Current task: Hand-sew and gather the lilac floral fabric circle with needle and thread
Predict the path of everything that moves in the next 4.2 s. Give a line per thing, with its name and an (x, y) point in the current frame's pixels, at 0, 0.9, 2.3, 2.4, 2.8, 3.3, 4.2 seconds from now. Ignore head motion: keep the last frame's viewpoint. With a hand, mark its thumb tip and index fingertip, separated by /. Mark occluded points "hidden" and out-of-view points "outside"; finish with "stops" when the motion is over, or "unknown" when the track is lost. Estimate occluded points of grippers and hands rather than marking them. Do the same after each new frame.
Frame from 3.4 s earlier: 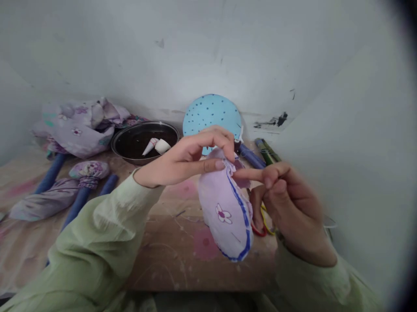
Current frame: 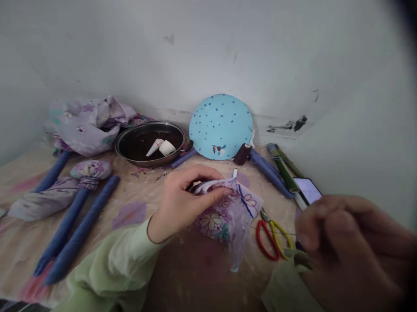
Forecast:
lilac floral fabric circle: (228, 212) (231, 213) (238, 207) (235, 207) (234, 208) (233, 218) (235, 237)
sewing needle with dark thread: hidden (240, 206) (245, 198) (241, 195) (239, 193) (249, 173) (304, 122)
left hand: (230, 190)/(223, 183) (232, 197)/(232, 194) (235, 214)/(244, 212) (231, 206)/(242, 206) (228, 199)/(240, 199) (233, 205)/(237, 205) (235, 230)/(236, 228)
right hand: (313, 208)/(307, 217) (245, 211)/(242, 216) (248, 213)/(243, 231) (244, 211)/(240, 224) (248, 202)/(244, 204) (253, 168)/(248, 173) (306, 110)/(308, 129)

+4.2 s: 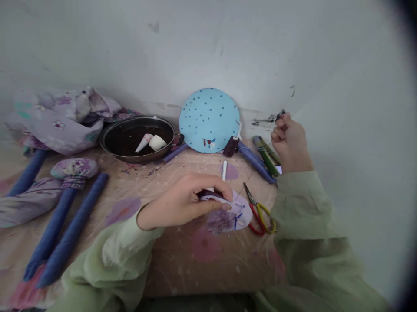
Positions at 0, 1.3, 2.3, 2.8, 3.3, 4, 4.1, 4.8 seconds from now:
lilac floral fabric circle: (229, 212) (214, 209) (221, 212) (211, 201) (215, 207) (220, 210) (221, 211) (229, 209)
sewing needle with dark thread: (283, 115) (260, 194) (261, 216) (277, 221) (295, 227) (235, 203) (236, 203) (236, 209)
left hand: (229, 207)/(229, 205) (218, 184)/(214, 185) (232, 197)/(224, 187) (214, 176)/(216, 167) (219, 192)/(226, 185) (224, 203)/(231, 196) (224, 204)/(232, 196) (227, 214)/(232, 210)
right hand: (284, 104)/(285, 121) (261, 199)/(252, 203) (262, 215)/(257, 219) unknown

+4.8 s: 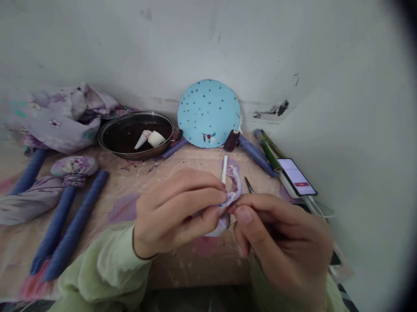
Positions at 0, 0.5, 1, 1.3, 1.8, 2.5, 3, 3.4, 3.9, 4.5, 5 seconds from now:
lilac floral fabric circle: (225, 204) (228, 199) (225, 205) (228, 204) (229, 201) (218, 216) (215, 210) (218, 213) (221, 210) (229, 209) (212, 212)
sewing needle with dark thread: (233, 204) (235, 205) (234, 203) (235, 207) (237, 209) (238, 207) (236, 205) (236, 205) (240, 207) (236, 210) (232, 189)
left hand: (223, 208)/(228, 205) (219, 206)/(228, 204) (217, 204)/(226, 201) (222, 208)/(233, 208) (220, 209)/(228, 205) (219, 197)/(225, 195) (215, 194)/(223, 192) (219, 199)/(225, 196) (222, 209)/(228, 206) (222, 211)/(231, 209) (217, 198)/(230, 192)
right hand: (235, 212)/(228, 217) (234, 214)/(231, 219) (235, 214)/(229, 217) (240, 214)/(230, 218) (240, 216)/(235, 222) (244, 217)/(240, 227) (242, 217)/(238, 223) (243, 215)/(236, 223) (248, 218)/(240, 228) (243, 219)/(237, 222) (236, 199)/(234, 199)

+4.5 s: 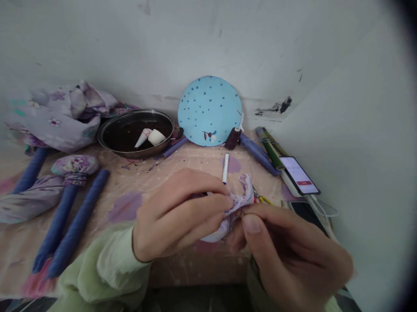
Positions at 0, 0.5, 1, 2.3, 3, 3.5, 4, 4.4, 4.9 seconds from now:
lilac floral fabric circle: (232, 210) (214, 212) (212, 216) (204, 252) (200, 213) (196, 196) (204, 187) (206, 188) (208, 188)
sewing needle with dark thread: (239, 211) (234, 188) (231, 161) (273, 115) (254, 180) (247, 174) (248, 161) (216, 174) (217, 172)
left hand: (224, 212)/(234, 209) (219, 198)/(233, 192) (223, 195)/(233, 193) (216, 221)/(226, 218) (190, 171)/(186, 152) (204, 176)/(207, 157) (207, 168)/(205, 154) (213, 173)/(209, 165) (214, 172)/(210, 166)
right hand: (246, 220)/(240, 224) (238, 199)/(236, 199) (241, 155)/(237, 165) (279, 113)/(278, 124) (253, 179)/(250, 192) (250, 173)/(243, 186) (248, 166)/(242, 174) (221, 180)/(218, 185) (222, 178)/(218, 183)

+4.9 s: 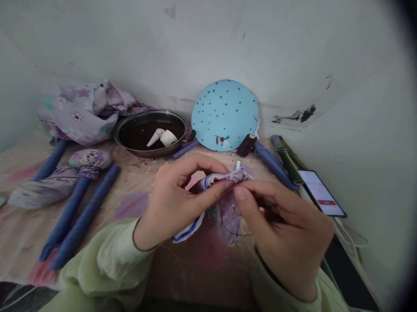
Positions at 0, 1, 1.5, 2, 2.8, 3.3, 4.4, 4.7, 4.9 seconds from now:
lilac floral fabric circle: (223, 201) (231, 206) (231, 201) (233, 203) (230, 205) (232, 228) (223, 218) (215, 203) (213, 208)
sewing needle with dark thread: (235, 184) (237, 191) (239, 194) (240, 185) (235, 174) (270, 110) (273, 161) (301, 182) (309, 197)
left hand: (230, 184)/(227, 176) (222, 196)/(243, 200) (224, 199)/(246, 200) (227, 195)/(244, 196) (229, 188)/(236, 186) (242, 214)/(244, 216) (226, 197)/(229, 188) (217, 177)/(203, 185) (212, 177)/(204, 185)
right hand: (239, 191)/(236, 198) (241, 197)/(238, 203) (245, 203)/(240, 212) (242, 199)/(240, 203) (236, 174)/(235, 181) (277, 104)/(288, 105) (279, 158)/(269, 167) (294, 185)/(286, 192) (291, 198)/(283, 202)

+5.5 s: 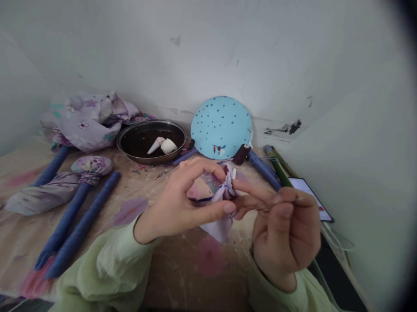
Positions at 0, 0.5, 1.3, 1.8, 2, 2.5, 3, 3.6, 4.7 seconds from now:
lilac floral fabric circle: (220, 205) (219, 211) (218, 218) (221, 217) (225, 217) (229, 217) (218, 214) (222, 215) (229, 231)
sewing needle with dark thread: (292, 201) (254, 195) (239, 199) (241, 202) (242, 204) (242, 207) (239, 210) (239, 198) (264, 163)
left hand: (230, 202)/(225, 182) (229, 190)/(229, 180) (226, 200)/(228, 196) (228, 204)/(239, 203) (229, 205)/(237, 208) (230, 215)/(240, 221) (223, 200)/(228, 193) (226, 203)/(240, 198) (237, 222)/(241, 221)
right hand: (282, 203)/(276, 203) (251, 202)/(251, 203) (243, 204)/(242, 210) (245, 207)/(246, 216) (244, 211)/(244, 217) (244, 215)/(244, 218) (240, 214)/(240, 219) (242, 205)/(241, 213) (271, 161)/(267, 170)

